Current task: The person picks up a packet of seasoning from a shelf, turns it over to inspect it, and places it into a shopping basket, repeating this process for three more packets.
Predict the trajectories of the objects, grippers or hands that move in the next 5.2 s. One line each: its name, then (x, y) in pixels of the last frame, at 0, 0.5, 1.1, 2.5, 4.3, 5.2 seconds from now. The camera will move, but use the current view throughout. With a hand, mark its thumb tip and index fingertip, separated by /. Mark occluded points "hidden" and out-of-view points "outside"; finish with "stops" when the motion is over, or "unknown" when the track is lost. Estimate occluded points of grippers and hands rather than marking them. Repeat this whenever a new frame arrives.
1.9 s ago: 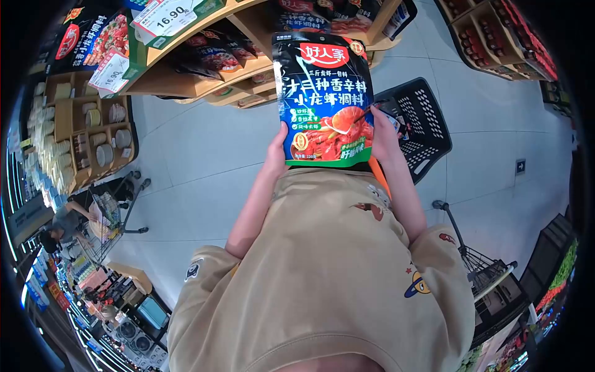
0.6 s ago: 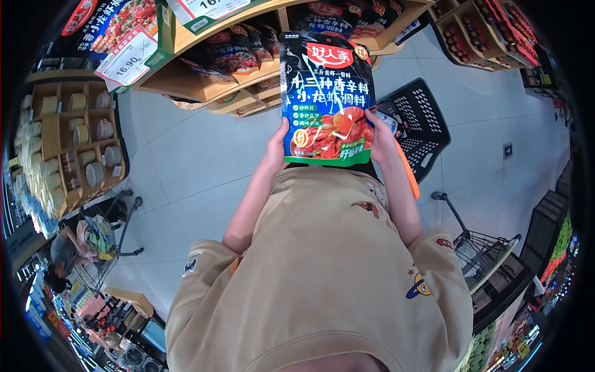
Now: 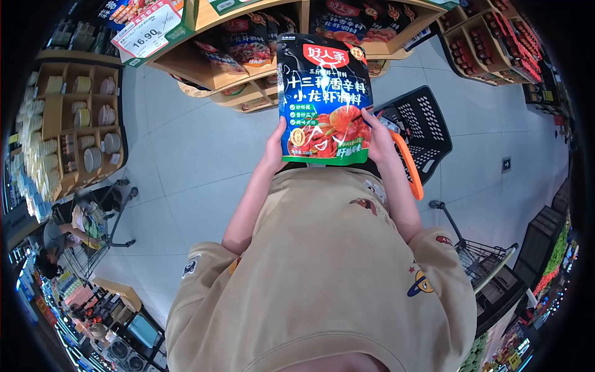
black, blue and green thirteen-spice seasoning packet: (324, 100) (335, 101) (308, 112) (305, 116) (408, 142) (411, 158)
left hand: (282, 116)/(303, 114) (319, 132)/(304, 99) unknown
right hand: (364, 110)/(352, 107) (350, 121)/(340, 114) (363, 126)/(346, 117) (372, 120)/(361, 110) (454, 140)/(449, 135) (423, 161)/(420, 159)

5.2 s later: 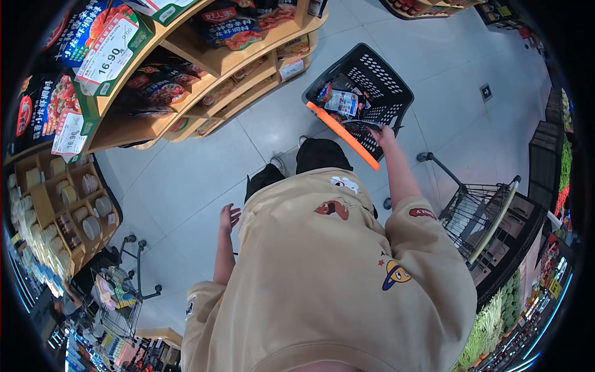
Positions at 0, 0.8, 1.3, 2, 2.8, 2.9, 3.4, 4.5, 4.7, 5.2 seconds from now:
black, blue and green thirteen-spice seasoning packet: (364, 126) (339, 96) hidden hidden hidden hidden hidden hidden hidden hidden
black, blue and orange garlic seasoning packet: (144, 104) (144, 104) (144, 104) (149, 107) (169, 126) (180, 133) (244, 160) (255, 132) stops
black shopping basket with orange handle: (359, 98) (359, 98) (342, 114) (331, 118) (338, 118) (339, 118) (335, 128) stops
left hand: (230, 204)/(232, 203) (240, 210)/(242, 209) (233, 197)/(235, 197) (129, 135)/(114, 124) (141, 140)/(138, 141) (151, 147)/(147, 150) (193, 192)/(188, 194) (197, 186)/(212, 176) stops
right hand: (379, 125)/(376, 123) (362, 115)/(357, 113) (325, 105)/(327, 109) (318, 117)/(331, 123) (318, 120)/(331, 121) (318, 120)/(330, 122) (262, 186)/(254, 156) (261, 184)/(259, 168) stops

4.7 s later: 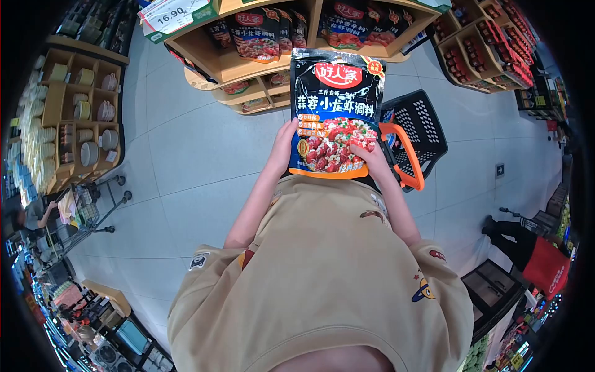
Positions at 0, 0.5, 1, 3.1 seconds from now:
right hand: (352, 147)/(350, 135) (352, 146)/(350, 135) (353, 146)/(350, 135) (410, 143)/(406, 157)

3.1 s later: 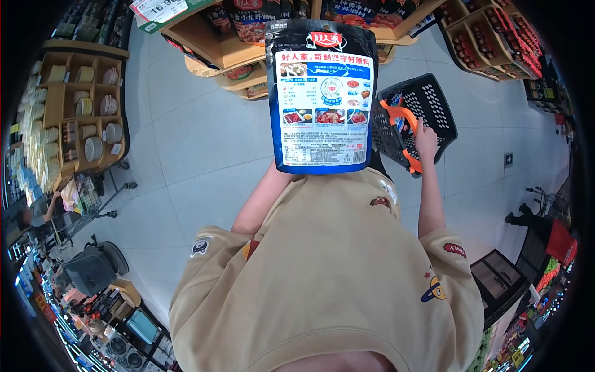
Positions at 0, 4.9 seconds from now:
black shopping basket with orange handle: (412, 121) (409, 107)

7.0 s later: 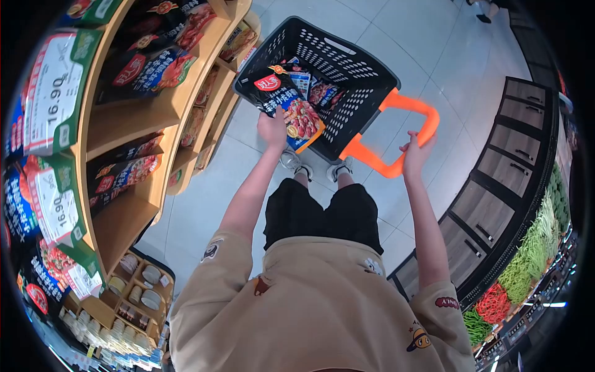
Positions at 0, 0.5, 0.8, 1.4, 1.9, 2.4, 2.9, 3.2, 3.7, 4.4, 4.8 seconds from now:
black, blue and green thirteen-spice seasoning packet: (275, 94) (275, 94) (275, 94) (275, 94) (271, 89) (273, 89) (275, 87) (290, 99) (255, 127) (251, 189) (226, 161)
black, blue and orange garlic seasoning packet: (287, 107) (295, 96) (299, 88) (307, 83) (307, 83) (307, 83) (307, 83) (307, 83) (307, 83) hidden hidden
black shopping basket with orange handle: (318, 88) (319, 82) (316, 82) (309, 86) (310, 87) (315, 86) (315, 87) (314, 80) (306, 88) (347, 174) (347, 174)
left hand: (279, 107)/(274, 113) (301, 96)/(296, 101) (309, 105)/(310, 105) (291, 98)/(286, 105) (288, 103)/(284, 106) (286, 105)/(280, 104) (289, 99)/(285, 99) (286, 100)/(287, 96) (226, 143)/(222, 145) (184, 307)/(186, 277) (134, 266)/(151, 207)
right hand: (414, 136)/(429, 125) (415, 131)/(429, 121) (413, 129)/(428, 120) (406, 126)/(420, 117) (404, 124)/(416, 115) (404, 123)/(418, 116) (404, 124)/(417, 116) (406, 127)/(421, 116) (406, 127)/(424, 116) (299, 225)/(274, 185) (306, 216)/(294, 195)

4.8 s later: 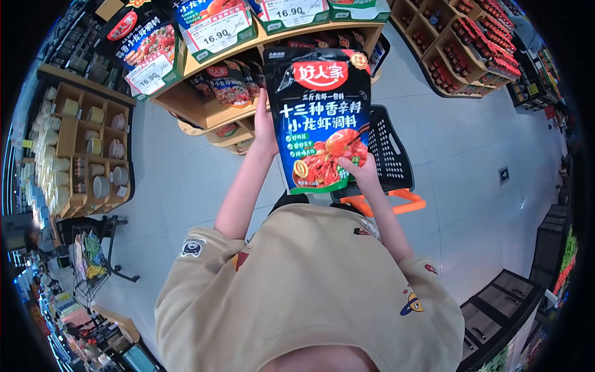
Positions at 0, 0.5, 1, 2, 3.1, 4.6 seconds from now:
black, blue and green thirteen-spice seasoning packet: (320, 119) (318, 121) (341, 117) (299, 121) (326, 125) outside
left hand: (259, 89)/(298, 87) (297, 144)/(298, 140) (325, 155)/(300, 128) (275, 153)/(304, 138) (300, 165)/(288, 132) outside
right hand: (339, 160)/(339, 150) (338, 162)/(338, 156) (347, 165)/(350, 160) (304, 226)/(295, 219) (338, 171)/(341, 158) outside

